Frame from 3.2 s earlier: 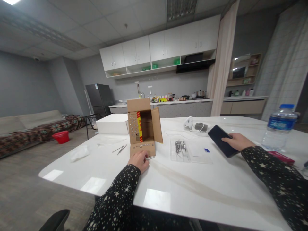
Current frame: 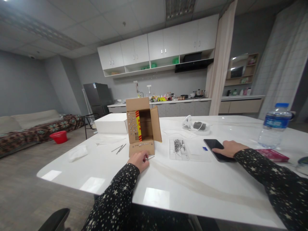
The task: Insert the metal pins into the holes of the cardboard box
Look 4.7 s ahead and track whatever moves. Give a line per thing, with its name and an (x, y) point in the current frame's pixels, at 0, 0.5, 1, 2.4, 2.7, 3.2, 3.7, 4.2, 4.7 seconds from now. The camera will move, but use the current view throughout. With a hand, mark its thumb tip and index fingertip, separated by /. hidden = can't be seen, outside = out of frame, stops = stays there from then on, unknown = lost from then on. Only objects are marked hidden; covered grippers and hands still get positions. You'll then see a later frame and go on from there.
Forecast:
black smartphone: hidden (214, 147) (216, 132) (193, 148) (195, 144) (208, 139) (214, 143) (213, 145) (214, 146)

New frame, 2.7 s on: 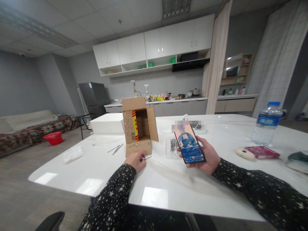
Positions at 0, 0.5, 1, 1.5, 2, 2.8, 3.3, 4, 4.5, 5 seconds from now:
black smartphone: (189, 143) (203, 137) (208, 142) (208, 143) stops
thin metal pin: (147, 156) (145, 156) (146, 157) (146, 157) (146, 157) (145, 149) (144, 135) (139, 141) (140, 142) (138, 143)
left hand: (142, 162)/(144, 159) (141, 162)/(143, 160) (142, 162)/(142, 162) (142, 161)/(143, 162) (143, 160)/(143, 162) (147, 151)/(147, 152) (144, 136)/(145, 135) (140, 143)/(142, 141) (140, 144)/(143, 141) (137, 146)/(140, 143)
right hand: (193, 137)/(180, 143) (200, 137)/(200, 137) (207, 137)/(207, 140) (207, 143)/(212, 143) (206, 139)/(210, 136) (166, 170)/(163, 171) (163, 168)/(161, 169) (154, 175)/(151, 176) (154, 176)/(151, 177) (151, 177)/(149, 178)

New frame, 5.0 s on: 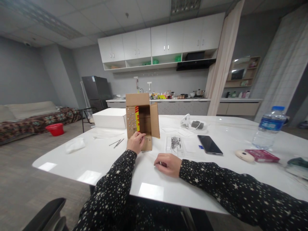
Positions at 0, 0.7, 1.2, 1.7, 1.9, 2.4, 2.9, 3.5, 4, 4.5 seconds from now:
thin metal pin: hidden hidden hidden hidden hidden hidden hidden (147, 153) (141, 145) (136, 137)
left hand: (144, 137)/(146, 135) (146, 137)/(147, 137) (143, 138)/(145, 136) (143, 140)/(146, 137) (143, 140)/(146, 138) (143, 145)/(147, 140) (145, 147)/(146, 147) (145, 153)/(144, 153) (145, 149)/(145, 149) (136, 137)/(137, 137)

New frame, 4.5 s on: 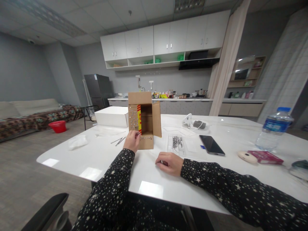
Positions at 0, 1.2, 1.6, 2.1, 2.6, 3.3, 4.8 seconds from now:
left hand: (139, 135)/(140, 134) (136, 136)/(136, 135) (138, 138)/(138, 137) (136, 140)/(137, 139) (135, 140)/(137, 139) (133, 133)/(136, 131) (135, 138)/(139, 135)

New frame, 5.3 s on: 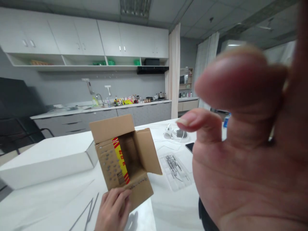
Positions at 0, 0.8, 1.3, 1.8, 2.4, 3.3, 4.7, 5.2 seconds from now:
thin metal pin: hidden hidden (80, 221) (86, 219) (93, 212) hidden (109, 199) (111, 199)
left hand: (124, 198)/(129, 193) (111, 205)/(114, 200) (73, 228)/(72, 223) (87, 228)/(87, 224) (96, 221)/(98, 217) (116, 195)/(118, 188) (109, 201)/(110, 196) (109, 201)/(110, 196)

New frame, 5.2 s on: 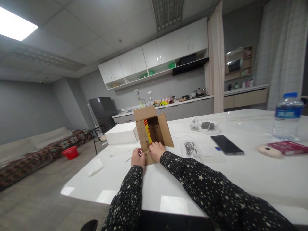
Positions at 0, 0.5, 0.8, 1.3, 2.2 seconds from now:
right hand: (151, 151)/(151, 151) (149, 151)/(148, 150) (147, 151)/(146, 149) (150, 164)/(145, 161) (152, 166)/(152, 163)

